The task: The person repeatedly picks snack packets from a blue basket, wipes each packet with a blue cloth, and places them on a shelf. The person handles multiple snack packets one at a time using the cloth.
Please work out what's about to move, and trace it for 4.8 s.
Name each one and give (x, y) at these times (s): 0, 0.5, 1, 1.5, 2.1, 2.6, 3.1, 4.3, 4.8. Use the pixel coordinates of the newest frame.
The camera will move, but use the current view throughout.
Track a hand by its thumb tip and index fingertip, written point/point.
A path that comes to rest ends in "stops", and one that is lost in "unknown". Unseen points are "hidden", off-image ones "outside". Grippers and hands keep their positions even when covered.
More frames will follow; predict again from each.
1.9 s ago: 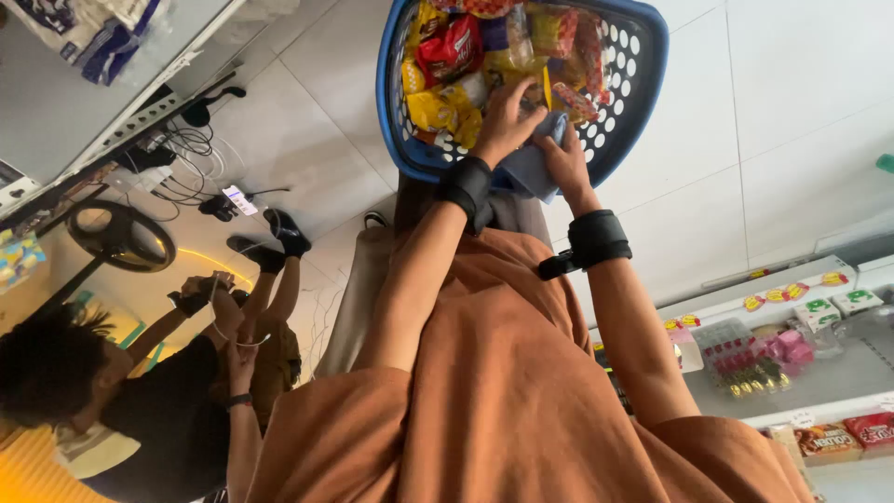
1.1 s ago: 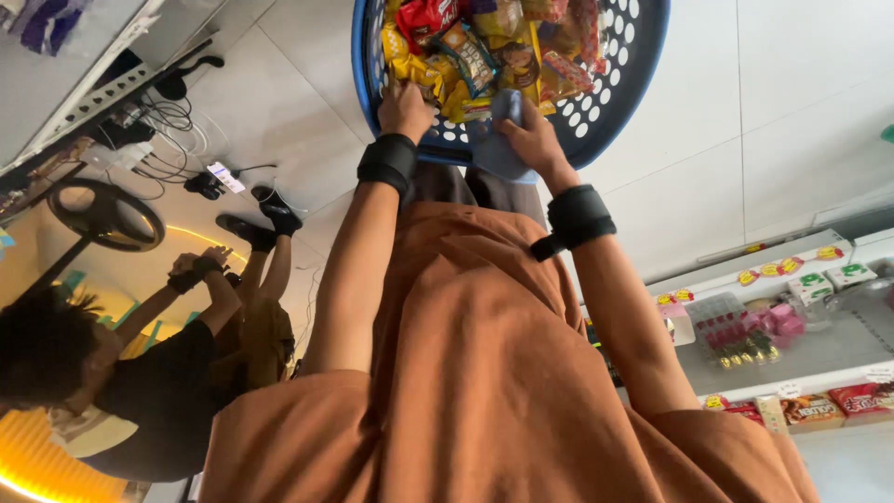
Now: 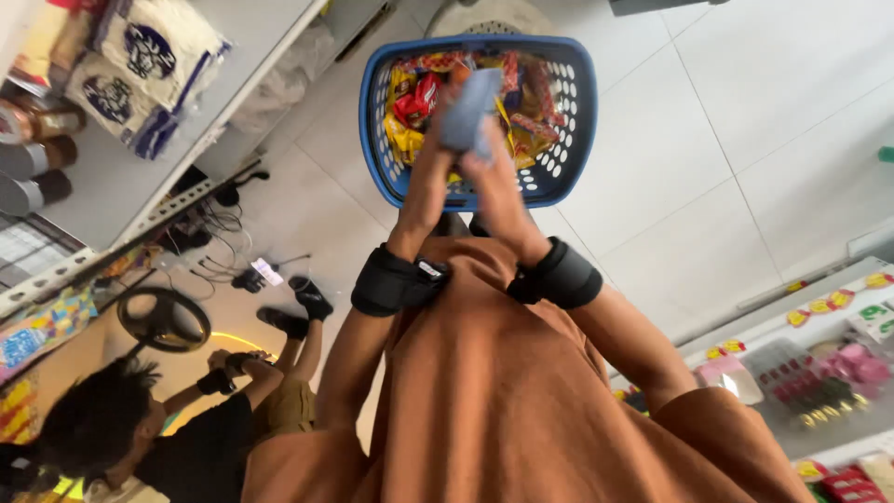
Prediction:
blue cloth: (469, 109) (438, 130) (498, 100) (573, 34) outside outside (467, 109) outside outside
orange Rebisco snack packet: (450, 101) (422, 55) (491, 14) (495, 39) (506, 41) (490, 69) (382, 52) outside outside
left hand: (454, 147)/(460, 109) (407, 115)/(422, 71) (464, 88)/(465, 35) (451, 70)/(465, 24) (508, 103)/(473, 12) (474, 126)/(503, 52) (361, 112)/(379, 62) outside outside
right hand: (477, 152)/(479, 115) (431, 174)/(430, 117) (485, 153)/(480, 90) (551, 99)/(585, 34) (520, 65)/(506, 6) (554, 41)/outside (456, 134)/(449, 79) outside outside

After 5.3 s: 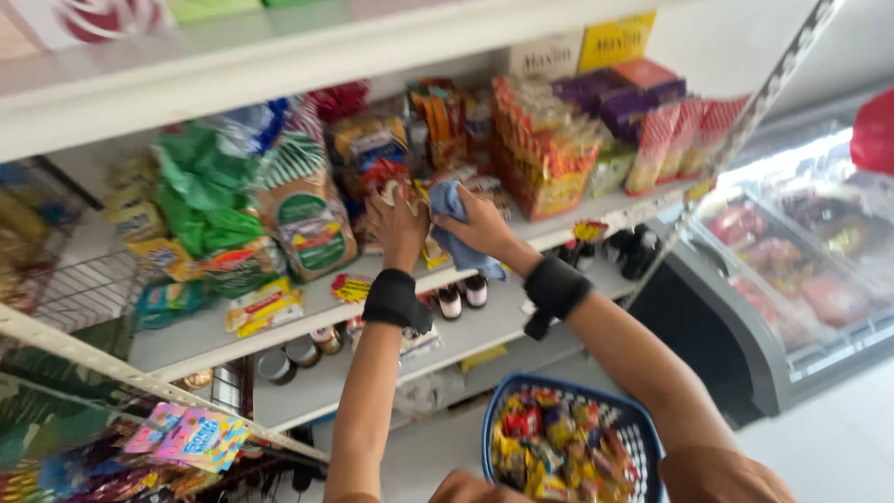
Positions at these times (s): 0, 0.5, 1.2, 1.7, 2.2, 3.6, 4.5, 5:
blue cloth: (455, 228) (584, 403) (566, 487) (571, 479) (548, 483) (603, 310) (579, 233) (570, 228)
blue snack packet: hidden hidden (524, 448) (517, 458) (522, 446) (587, 290) (570, 194) (568, 183)
left hand: (425, 208)/(398, 185) (554, 405)/(556, 397) (523, 448)/(515, 431) (511, 478)/(519, 445) (519, 446)/(517, 436) (592, 327)/(586, 306) (538, 236)/(553, 208) (532, 221)/(551, 192)
right hand: (438, 219)/(454, 189) (580, 377)/(584, 370) (561, 475)/(580, 468) (569, 472)/(587, 463) (541, 473)/(549, 462) (601, 331)/(599, 311) (579, 277)/(569, 240) (571, 275)/(563, 236)

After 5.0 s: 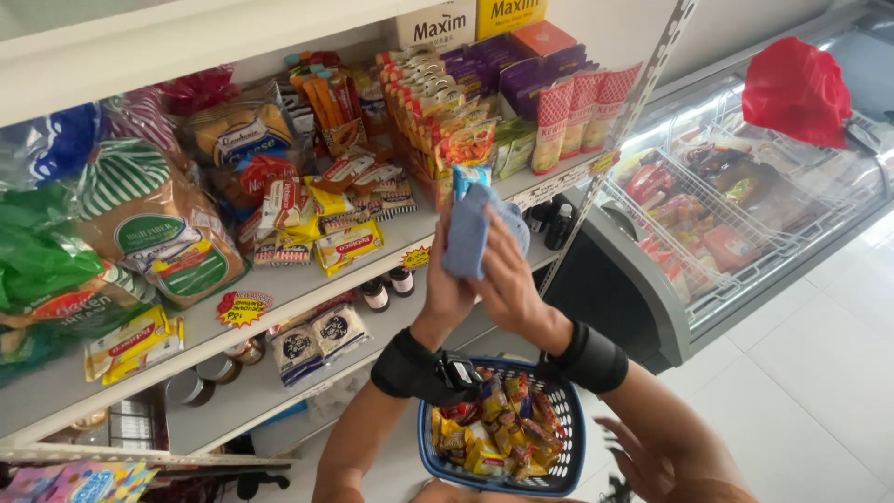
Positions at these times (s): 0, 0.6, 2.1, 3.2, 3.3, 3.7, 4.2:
blue cloth: (471, 231) (448, 215) (473, 221) (481, 249) (482, 268) (502, 293) (500, 265)
blue snack packet: (469, 182) (450, 171) hidden hidden (454, 231) (481, 247) (482, 251)
left hand: (437, 223)/(455, 190) (419, 218)/(451, 192) (445, 239)/(455, 208) (452, 253)/(480, 230) (435, 242)/(471, 217) (459, 251)/(466, 223) (479, 262)/(480, 229)
right hand: (475, 275)/(464, 240) (456, 250)/(447, 216) (475, 240)/(468, 205) (475, 279)/(472, 237) (476, 299)/(470, 265) (490, 278)/(499, 248) (500, 267)/(495, 238)

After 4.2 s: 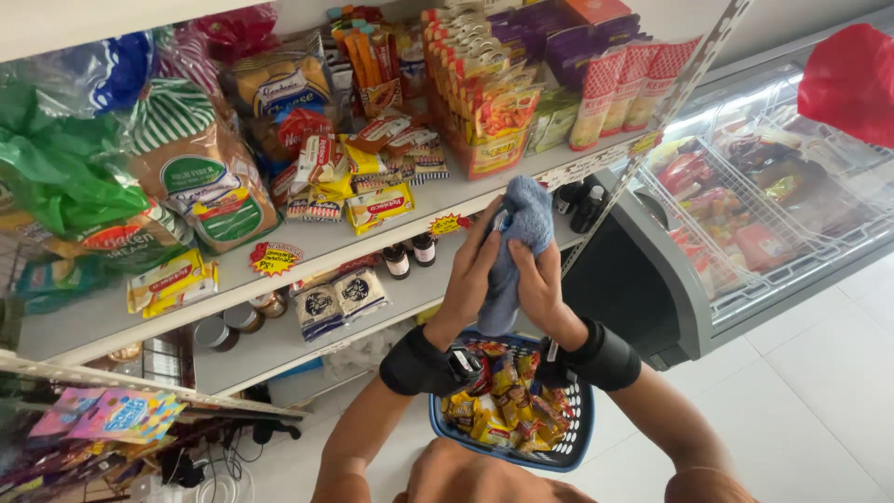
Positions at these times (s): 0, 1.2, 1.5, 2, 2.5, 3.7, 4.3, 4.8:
blue cloth: (517, 240) (480, 291) (476, 275) (454, 173) (455, 171) (542, 322) (519, 385) (509, 370)
blue snack packet: (500, 224) (450, 242) (449, 222) (412, 129) (427, 111) hidden hidden hidden
left hand: (496, 235)/(500, 201) (452, 241)/(442, 211) (451, 240)/(432, 213) (417, 145)/(417, 129) (432, 145)/(432, 127) (508, 312)/(512, 310) (479, 390)/(475, 387) (496, 358)/(470, 346)
right hand: (517, 243)/(515, 212) (477, 264)/(472, 249) (462, 258)/(464, 235) (446, 148)/(460, 124) (447, 145)/(453, 129) (541, 312)/(554, 285) (512, 384)/(528, 369) (505, 377)/(516, 360)

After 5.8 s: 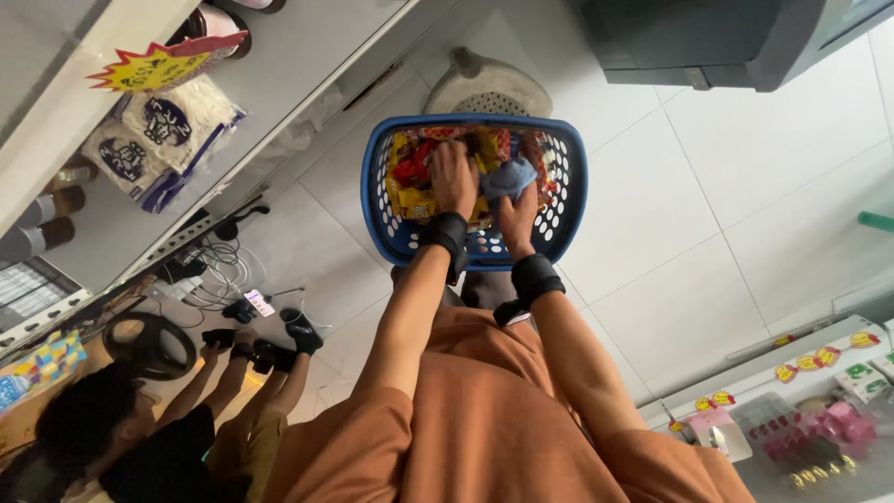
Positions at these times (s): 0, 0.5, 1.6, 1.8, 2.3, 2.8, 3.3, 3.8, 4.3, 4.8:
blue cloth: (507, 179) (519, 189) (325, 23) outside outside (134, 4) (76, 141) (124, 181) (106, 258) (143, 257)
red and yellow snack packet: (443, 133) (454, 142) outside outside (259, 31) outside outside outside outside outside
left hand: (472, 163)/(459, 141) (496, 169)/(494, 138) (127, 48)/outside (23, 30)/outside (64, 120)/outside (37, 113)/outside (16, 135)/outside (10, 155)/(47, 0) (13, 160)/(57, 27) (35, 173)/(86, 52)
right hand: (506, 190)/(520, 167) (532, 184)/(528, 165) (332, 103)/outside outside (195, 8)/outside (173, 112)/outside (140, 220)/(36, 118) (176, 242)/(81, 162) (161, 301)/(55, 249) (183, 300)/(100, 239)

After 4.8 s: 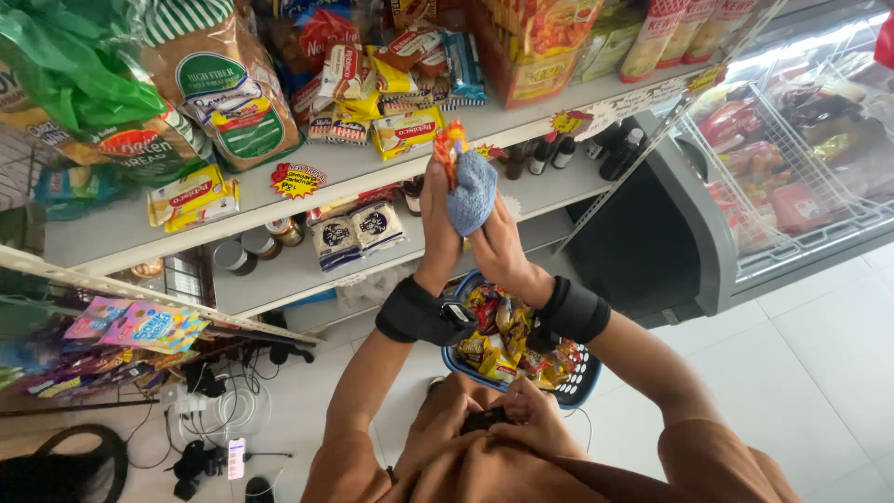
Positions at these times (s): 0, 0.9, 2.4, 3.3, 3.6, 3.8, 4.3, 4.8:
blue cloth: (472, 193) (475, 180) (523, 168) (517, 161) (529, 148) (502, 178) (505, 209) (526, 280)
red and yellow snack packet: (450, 149) (456, 148) (492, 160) (492, 143) (502, 137) (477, 120) (476, 155) (498, 272)
left hand: (434, 170)/(458, 150) (438, 165)/(464, 147) (466, 150)/(487, 141) (494, 159)/(484, 129) (497, 155)/(500, 133) (472, 144)/(481, 123) (452, 160)/(475, 146) (505, 265)/(497, 247)
right hand: (467, 216)/(465, 184) (470, 203)/(462, 172) (510, 180)/(528, 137) (508, 163)/(501, 144) (525, 152)/(515, 133) (493, 187)/(488, 161) (500, 213)/(494, 189) (520, 259)/(511, 254)

